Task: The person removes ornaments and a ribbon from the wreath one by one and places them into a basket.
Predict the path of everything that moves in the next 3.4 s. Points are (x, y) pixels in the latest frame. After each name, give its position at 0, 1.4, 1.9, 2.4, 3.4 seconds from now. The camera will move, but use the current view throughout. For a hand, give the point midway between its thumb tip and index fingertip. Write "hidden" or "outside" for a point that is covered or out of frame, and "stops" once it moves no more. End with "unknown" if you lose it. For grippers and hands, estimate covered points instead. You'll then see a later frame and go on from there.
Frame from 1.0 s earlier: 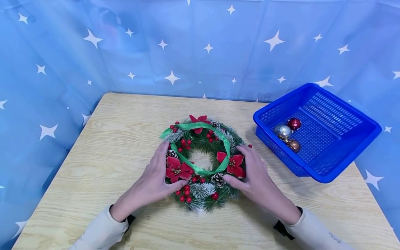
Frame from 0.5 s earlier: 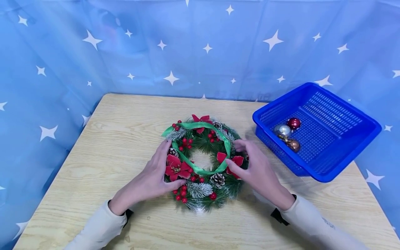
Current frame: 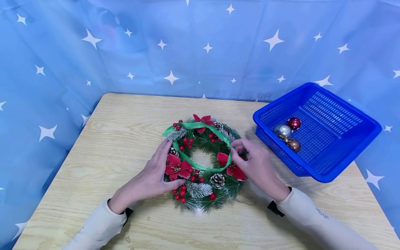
green satin ribbon: (229, 147) (253, 133) (258, 131) (271, 129) (297, 124)
right hand: (237, 149) (287, 118) (294, 117) (305, 114) (346, 112)

